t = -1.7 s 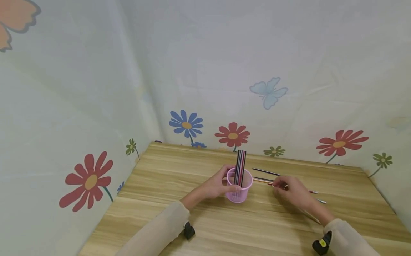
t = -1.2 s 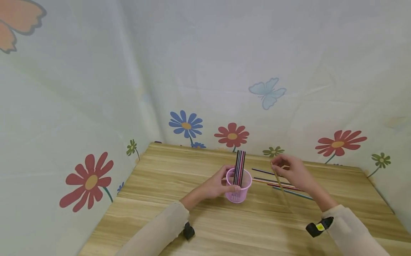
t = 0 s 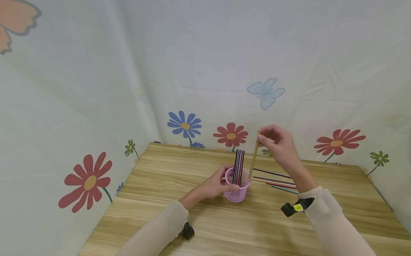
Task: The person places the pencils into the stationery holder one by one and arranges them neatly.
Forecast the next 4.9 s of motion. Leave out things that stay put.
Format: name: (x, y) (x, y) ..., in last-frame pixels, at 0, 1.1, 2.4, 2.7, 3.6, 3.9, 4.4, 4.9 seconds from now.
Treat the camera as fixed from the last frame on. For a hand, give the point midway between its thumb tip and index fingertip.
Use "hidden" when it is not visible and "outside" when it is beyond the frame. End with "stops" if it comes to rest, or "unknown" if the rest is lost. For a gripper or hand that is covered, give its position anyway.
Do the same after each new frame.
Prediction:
yellow pencil: (254, 158) (244, 173) stops
right hand: (253, 135) (242, 152) (246, 162) (256, 170) (270, 187) (269, 188) stops

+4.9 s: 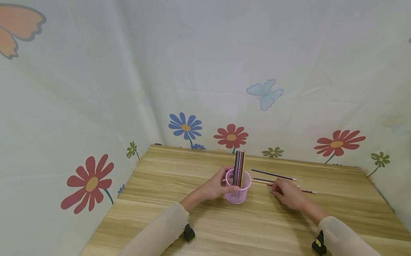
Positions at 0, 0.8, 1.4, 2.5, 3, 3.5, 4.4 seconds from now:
teal pencil: hidden hidden hidden (259, 160) (245, 159) (237, 171) (236, 171)
right hand: (267, 190) (265, 189) (265, 186) (256, 139) (246, 139) (235, 151) (234, 156)

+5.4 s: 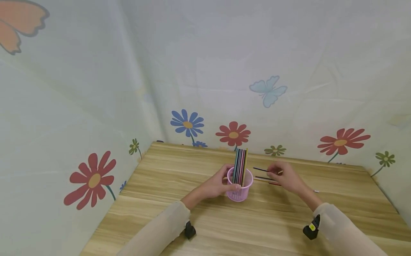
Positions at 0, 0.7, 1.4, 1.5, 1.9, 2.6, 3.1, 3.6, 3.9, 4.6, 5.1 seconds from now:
red pencil: (293, 187) (293, 187) (294, 191) (294, 191) hidden hidden (291, 194) (277, 183) (269, 177) (255, 158) (245, 166)
right hand: (262, 171) (266, 181) (266, 184) (266, 184) (266, 185) (266, 184) (265, 173) (265, 158) (261, 151) (256, 136) (245, 144)

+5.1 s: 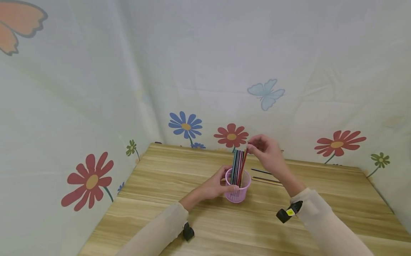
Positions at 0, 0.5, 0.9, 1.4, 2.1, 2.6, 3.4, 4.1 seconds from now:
right hand: (243, 144) (239, 152) (238, 153) (238, 152) (245, 155) (253, 166) (253, 179) (252, 179)

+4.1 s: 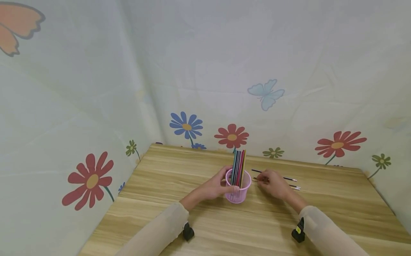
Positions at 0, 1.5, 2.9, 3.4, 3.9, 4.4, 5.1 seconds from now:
peach pencil: (276, 186) (275, 190) (265, 161) (258, 156) (249, 157) (240, 170) (239, 170)
right hand: (252, 180) (251, 184) (256, 139) (253, 134) (247, 138) (239, 150) (237, 152)

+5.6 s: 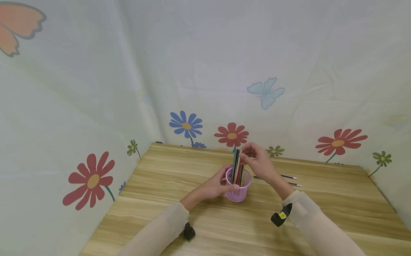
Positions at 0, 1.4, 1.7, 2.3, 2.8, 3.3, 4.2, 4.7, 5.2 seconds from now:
black pencil: (278, 181) (278, 181) (278, 181) (277, 183) (278, 187) (276, 189) (262, 158) (247, 160) (244, 169)
right hand: (236, 153) (251, 164) (253, 172) (254, 178) (255, 180) (253, 173) (256, 140) (247, 142) (242, 152)

